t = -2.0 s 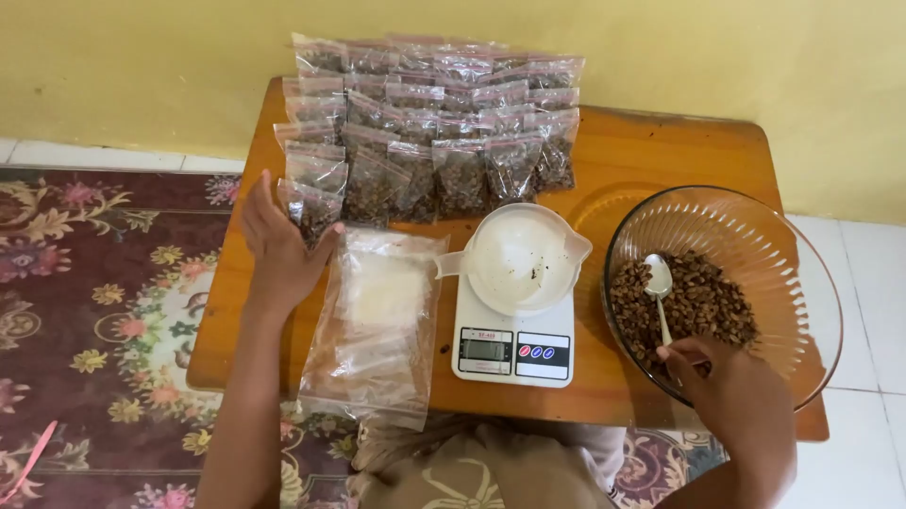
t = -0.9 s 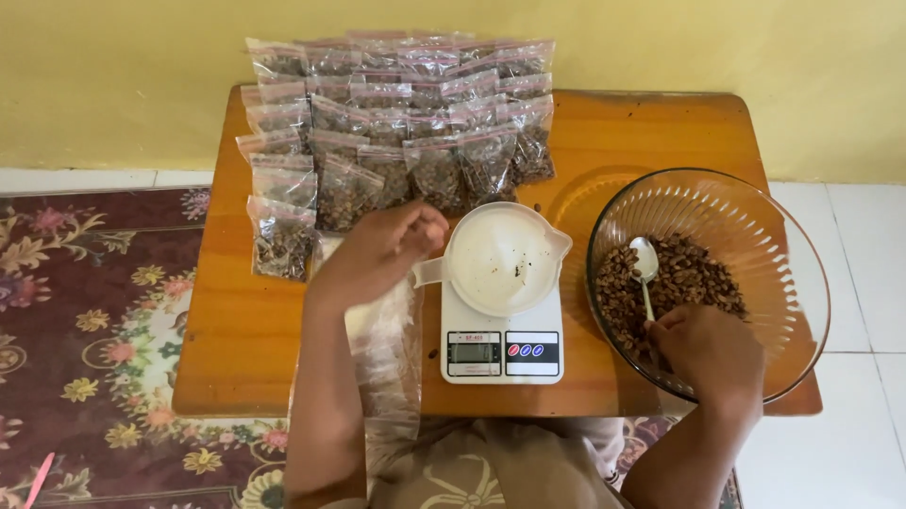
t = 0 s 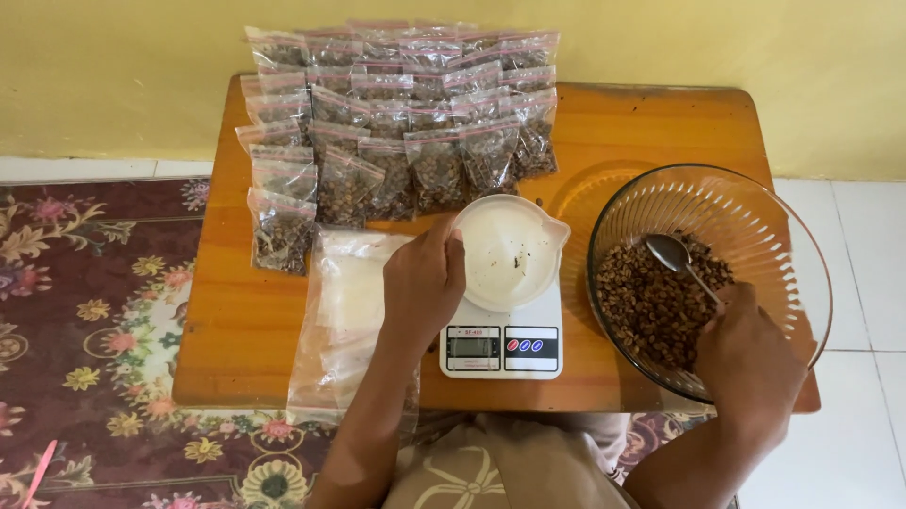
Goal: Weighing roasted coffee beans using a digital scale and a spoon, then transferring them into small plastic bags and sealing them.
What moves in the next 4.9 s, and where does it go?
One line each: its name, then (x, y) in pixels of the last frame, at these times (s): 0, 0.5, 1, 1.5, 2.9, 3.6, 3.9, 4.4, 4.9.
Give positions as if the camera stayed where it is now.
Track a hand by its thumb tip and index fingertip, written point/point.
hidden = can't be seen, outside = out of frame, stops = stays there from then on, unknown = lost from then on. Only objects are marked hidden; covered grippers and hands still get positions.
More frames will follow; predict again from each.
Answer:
metal spoon: (682, 266) (666, 278) (642, 289) (655, 287) (571, 240) (680, 269) (658, 283) (639, 292) (668, 279)
right hand: (733, 323)/(730, 308) (717, 320)/(706, 317) (682, 337)/(670, 339) (706, 335)/(688, 348) (617, 280)/(621, 285) (719, 306)/(723, 311) (704, 323)/(698, 328) (678, 329)/(677, 347) (709, 323)/(703, 346)

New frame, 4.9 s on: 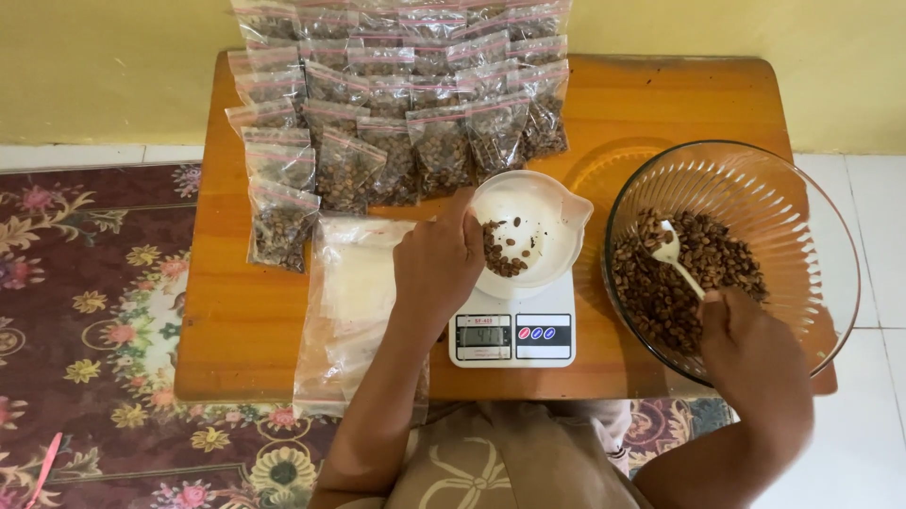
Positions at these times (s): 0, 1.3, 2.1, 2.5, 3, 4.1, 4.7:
metal spoon: (675, 259) (702, 246) (663, 274) (655, 274) (691, 265) (686, 211) (672, 262)
right hand: (717, 303)/(710, 326) (741, 290)/(734, 299) (703, 313)/(702, 326) (698, 306)/(692, 323) (744, 306)/(738, 329) (735, 260)/(729, 277) (722, 296)/(715, 295)

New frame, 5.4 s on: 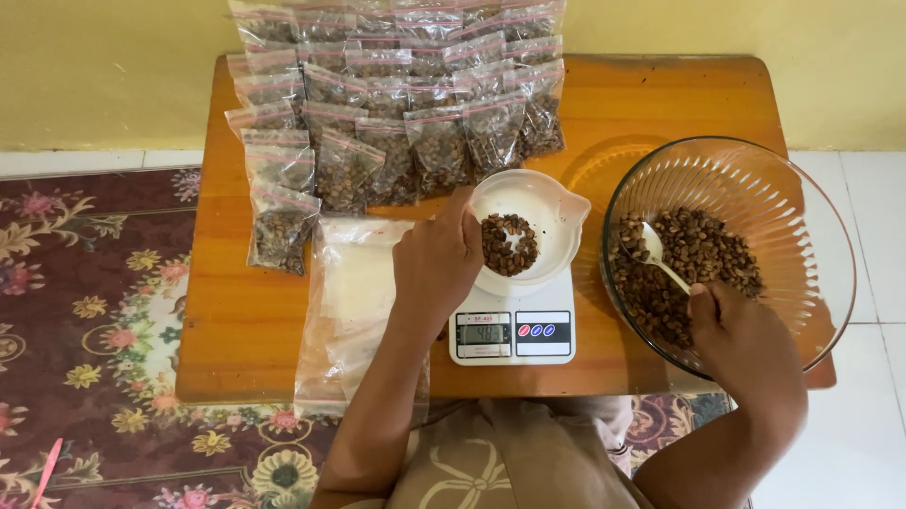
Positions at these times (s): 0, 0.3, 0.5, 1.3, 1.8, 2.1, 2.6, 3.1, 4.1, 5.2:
metal spoon: (660, 260) (678, 260) (696, 254) (618, 200) (687, 242) (669, 260) (658, 256) (696, 244) (705, 235) (653, 265)
right hand: (704, 296)/(703, 333) (727, 303)/(722, 322) (745, 293)/(744, 327) (668, 245)/(672, 253) (738, 267)/(732, 278) (717, 294)/(717, 297) (703, 289)/(699, 312) (748, 283)/(743, 316) (747, 271)/(740, 294) (703, 302)/(687, 322)

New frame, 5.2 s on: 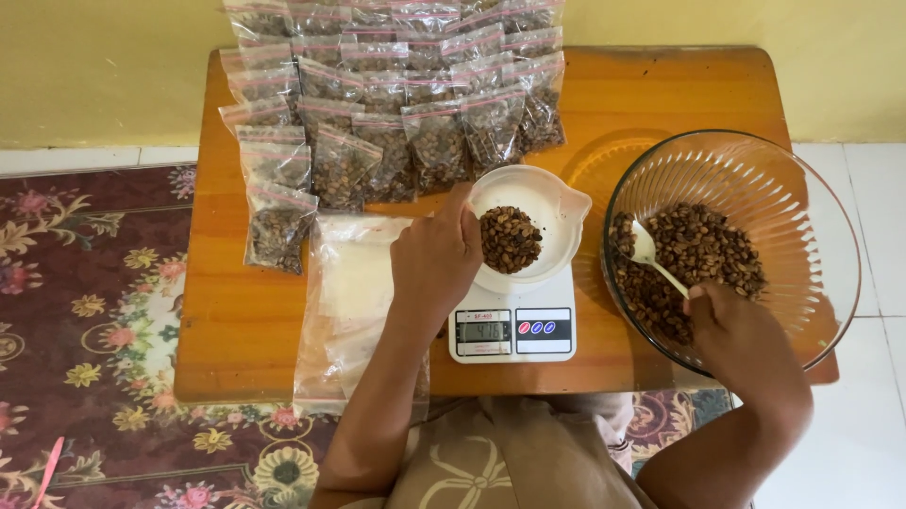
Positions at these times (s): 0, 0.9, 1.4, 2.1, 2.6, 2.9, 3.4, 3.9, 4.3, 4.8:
metal spoon: (653, 260) (621, 229) (686, 204) (669, 251) (650, 268) (645, 263) (697, 241) (594, 216) (683, 225) (681, 245)
left hand: (464, 213)/(468, 191) (464, 216)/(465, 189) (464, 215)/(465, 188) (464, 217)/(464, 191) (464, 219)/(468, 192) (464, 220)/(467, 193) (463, 219)/(467, 192) (464, 219)/(467, 190) (464, 218)/(466, 191) (424, 248)/(401, 207)
right hand: (703, 297)/(687, 317) (692, 276)/(688, 300) (738, 260)/(731, 275) (719, 285)/(721, 299) (700, 308)/(700, 322) (695, 303)/(695, 335) (761, 290)/(757, 317) (659, 265)/(665, 272) (738, 273)/(729, 290) (734, 287)/(728, 297)

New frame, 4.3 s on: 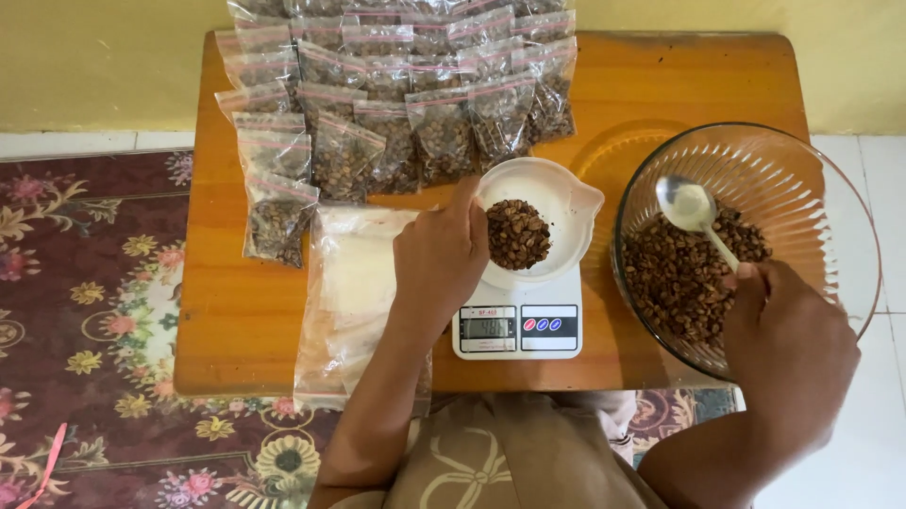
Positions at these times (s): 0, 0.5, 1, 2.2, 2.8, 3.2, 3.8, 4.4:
metal spoon: (702, 222) (697, 242) (687, 245) (708, 237) (695, 199) (699, 255) (686, 262) (686, 262)
large clear pack of empty bags: (355, 301) (355, 301) (355, 301) (355, 301) (355, 301) (369, 305) (381, 292) (368, 285)
left hand: (472, 209)/(475, 181) (430, 240)/(407, 197) (345, 335)/(339, 306) (404, 320)/(406, 290) (397, 343)/(390, 300) (375, 340)/(376, 335) (382, 280)/(401, 259) (369, 260)/(401, 225)
right hand: (757, 272)/(745, 289) (750, 286)/(743, 296) (739, 288)/(734, 300) (773, 286)/(766, 311) (754, 248)/(743, 260) (749, 288)/(758, 295) (737, 293)/(760, 286) (423, 329)/(392, 293)

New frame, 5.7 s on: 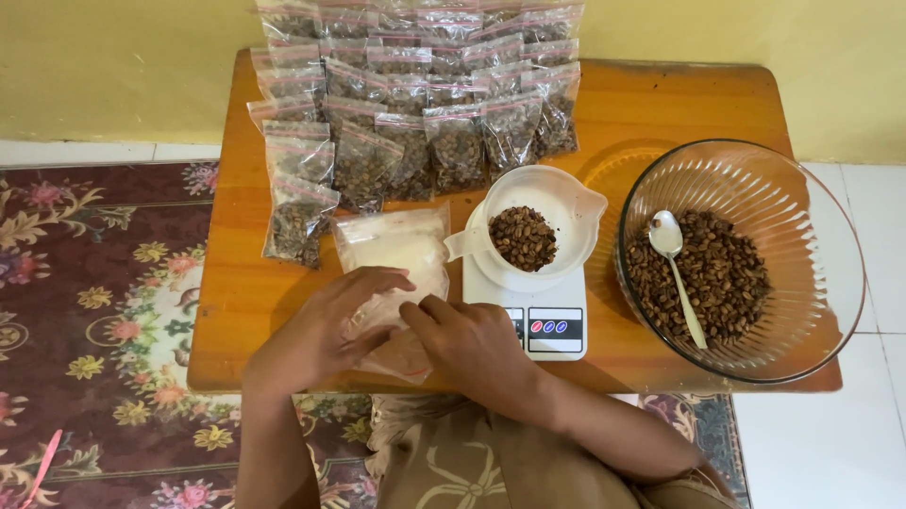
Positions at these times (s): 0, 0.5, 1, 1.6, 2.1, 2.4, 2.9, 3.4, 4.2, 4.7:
small clear zip bag: hidden (439, 333) (517, 261) (534, 241) (469, 301) (460, 301) (481, 288) (498, 271) (520, 293) (524, 290)
left hand: (389, 330)/(415, 280) (376, 338)/(391, 317) (400, 333)/(400, 269) (478, 270)/(477, 257) (475, 315)/(466, 315) (481, 325)/(480, 312) (451, 318)/(442, 321) (462, 320)/(469, 306) (538, 336)/(539, 238) (534, 323)/(527, 242)
right hand: (426, 317)/(412, 313) (430, 328)/(424, 327) (600, 233)/(592, 241) (620, 231)/(603, 233) (484, 361)/(493, 310) (475, 346)/(489, 317) (520, 314)/(524, 304) (538, 317)/(541, 305) (560, 324)/(559, 317) (572, 317)/(545, 300)

